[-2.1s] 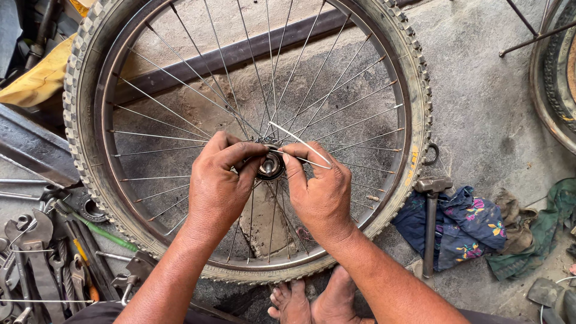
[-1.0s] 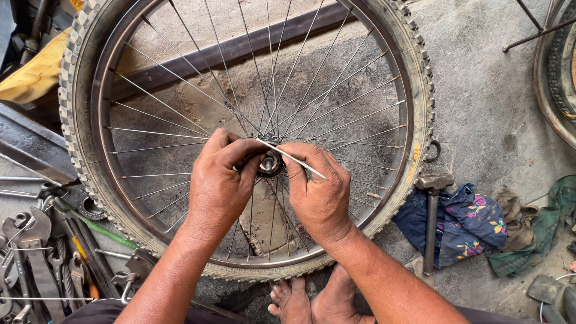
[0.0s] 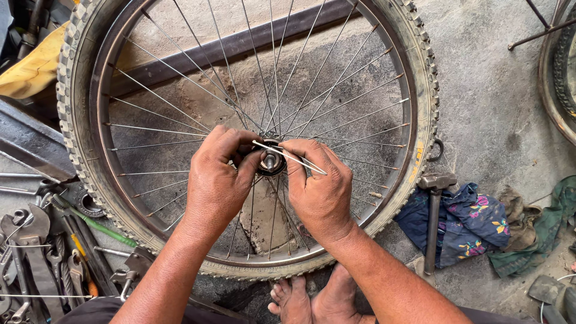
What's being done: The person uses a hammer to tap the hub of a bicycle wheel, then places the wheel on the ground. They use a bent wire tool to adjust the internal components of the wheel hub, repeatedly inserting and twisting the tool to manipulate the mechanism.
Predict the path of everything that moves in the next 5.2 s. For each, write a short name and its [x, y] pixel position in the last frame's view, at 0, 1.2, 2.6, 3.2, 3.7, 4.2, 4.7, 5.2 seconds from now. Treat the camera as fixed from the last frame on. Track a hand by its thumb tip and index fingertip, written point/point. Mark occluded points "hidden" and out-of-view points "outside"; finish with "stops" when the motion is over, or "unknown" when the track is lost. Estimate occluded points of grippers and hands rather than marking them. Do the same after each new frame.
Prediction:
bent metal wire tool: [296, 158] [306, 151] [295, 163] [297, 170] stops
left hand: [261, 156]/[257, 143] [257, 152]/[253, 140] [257, 172]/[250, 164] [255, 170]/[250, 163] [258, 174]/[251, 167] [257, 174]/[251, 167] [259, 177]/[252, 167] [257, 170]/[251, 163]

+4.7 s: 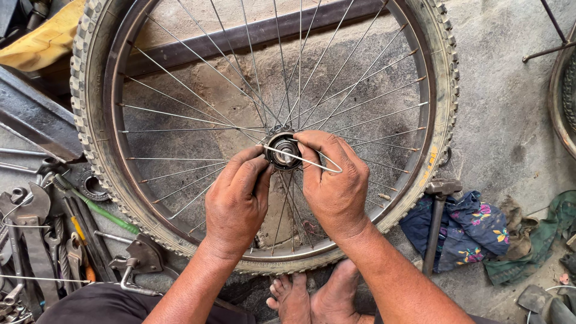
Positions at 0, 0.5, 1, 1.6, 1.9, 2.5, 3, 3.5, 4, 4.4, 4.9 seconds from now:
bent metal wire tool: [311, 163] [314, 162] [316, 162] [320, 157] [319, 155] [319, 154] [323, 149] [320, 149] [320, 152] [322, 143] [328, 128]
left hand: [270, 169]/[264, 159] [270, 163]/[264, 155] [280, 143]/[276, 134] [276, 149]/[283, 134] [278, 146]/[283, 129] [281, 148]/[280, 133] [281, 148]/[277, 136] [282, 147]/[285, 132] [279, 147]/[283, 133] stops

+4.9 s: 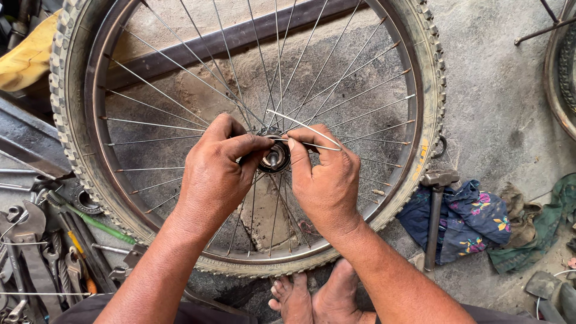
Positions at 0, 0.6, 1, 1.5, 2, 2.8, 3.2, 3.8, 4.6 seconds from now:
bent metal wire tool: [312, 131] [289, 146] [313, 135] [308, 134] [316, 138] [311, 143] [310, 153] [322, 152] [340, 137]
right hand: [292, 139]/[293, 136] [284, 144]/[285, 137] [295, 140]/[295, 135] [293, 138]/[293, 134] [298, 139]/[298, 135] [295, 141]/[299, 136] [294, 143]/[297, 137] [299, 146]/[308, 144] [296, 150]/[298, 145]

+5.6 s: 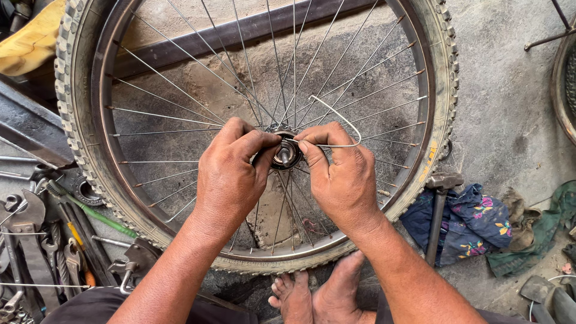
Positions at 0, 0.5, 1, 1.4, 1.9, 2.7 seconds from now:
bent metal wire tool: [345, 126] [345, 122] [321, 95] [344, 110] [344, 116] [344, 117]
left hand: [276, 150]/[273, 140] [278, 148]/[283, 133] [271, 149]/[265, 123] [265, 149]/[262, 127] [264, 149]/[263, 127] [278, 150]/[275, 133]
right hand: [302, 142]/[307, 140] [303, 141]/[306, 140] [293, 128]/[302, 125] [309, 125]/[309, 126] [314, 124]/[314, 127] [314, 126]/[314, 130]

